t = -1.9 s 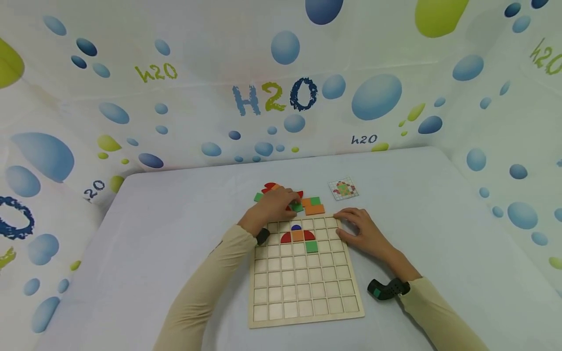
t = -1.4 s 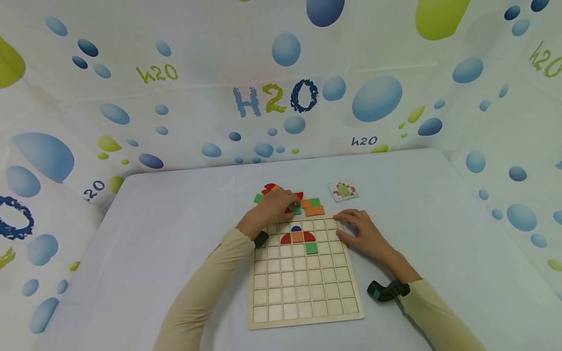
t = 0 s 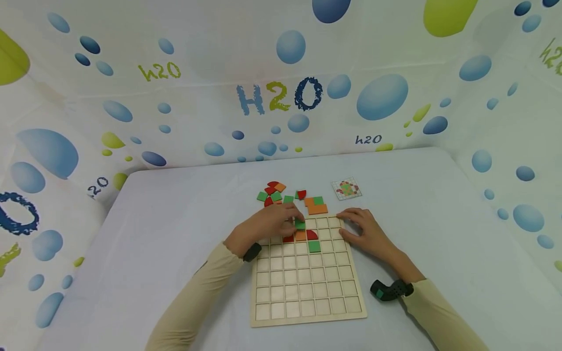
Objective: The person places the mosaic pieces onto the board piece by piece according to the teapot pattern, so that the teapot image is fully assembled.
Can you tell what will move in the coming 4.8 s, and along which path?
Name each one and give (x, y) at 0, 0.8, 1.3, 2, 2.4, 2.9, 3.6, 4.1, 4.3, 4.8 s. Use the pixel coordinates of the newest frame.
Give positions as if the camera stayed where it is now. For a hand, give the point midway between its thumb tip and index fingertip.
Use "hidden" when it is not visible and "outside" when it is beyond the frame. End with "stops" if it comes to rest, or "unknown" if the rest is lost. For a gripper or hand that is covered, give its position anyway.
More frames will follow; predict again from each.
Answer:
green square tile: (300, 225) (298, 243) (299, 246) stops
left hand: (291, 225) (291, 245) (290, 247) (293, 248) (292, 237) (288, 220) (282, 204) stops

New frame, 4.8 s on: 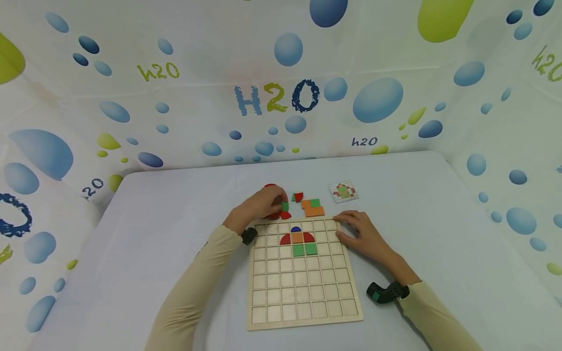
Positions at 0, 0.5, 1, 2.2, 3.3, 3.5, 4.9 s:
green square tile: (284, 207) (286, 204) (285, 210) (286, 237) (288, 246) stops
left hand: (277, 204) (279, 203) (277, 209) (279, 235) (279, 246) (280, 244) (266, 207)

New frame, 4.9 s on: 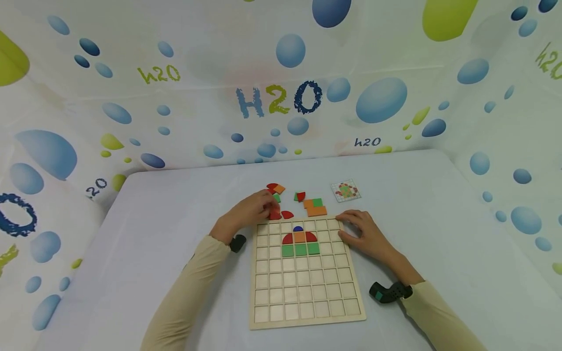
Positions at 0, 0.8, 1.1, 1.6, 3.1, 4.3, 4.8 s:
orange square tile: (275, 208) (277, 209) (277, 208) (277, 212) (294, 237) (310, 255) (312, 261)
left hand: (267, 209) (271, 210) (271, 210) (271, 213) (290, 236) (306, 258) (306, 263)

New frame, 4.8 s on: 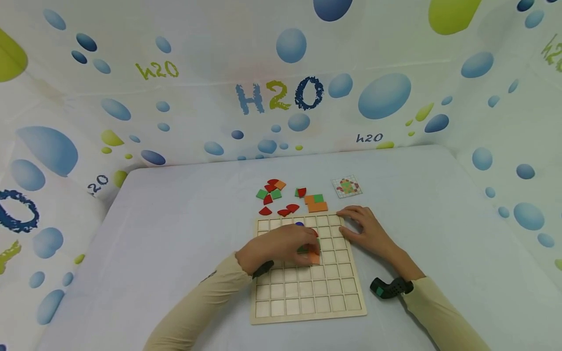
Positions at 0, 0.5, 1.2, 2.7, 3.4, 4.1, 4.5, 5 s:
left hand: (308, 259) (311, 260) (308, 249) (306, 215) (301, 213) (300, 208) (299, 209) (296, 212)

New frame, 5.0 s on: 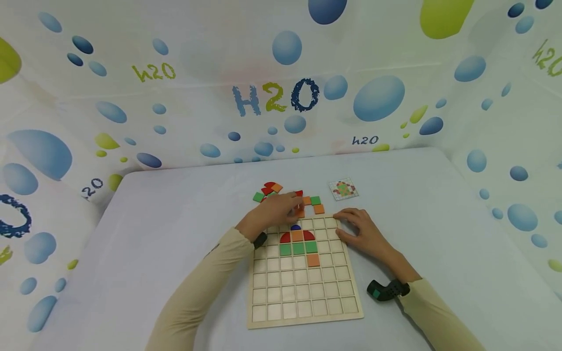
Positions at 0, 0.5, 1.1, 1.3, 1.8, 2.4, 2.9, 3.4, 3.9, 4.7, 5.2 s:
orange square tile: (300, 214) (299, 219) (297, 230) (295, 236) (290, 252) (287, 262) stops
left hand: (293, 214) (292, 219) (291, 230) (288, 236) (283, 254) (279, 264) (279, 265) (282, 251) (276, 233) (259, 212) (254, 205)

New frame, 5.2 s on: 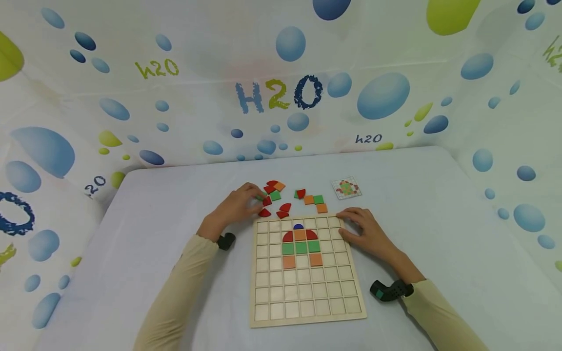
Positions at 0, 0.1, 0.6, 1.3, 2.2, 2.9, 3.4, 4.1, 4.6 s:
green square tile: (260, 197) (260, 197) (260, 201) (258, 203) (265, 210) (275, 220) (284, 228) (294, 245) (299, 256)
left hand: (257, 204) (256, 203) (254, 202) (254, 205) (261, 212) (272, 222) (281, 231) (291, 247) (294, 260)

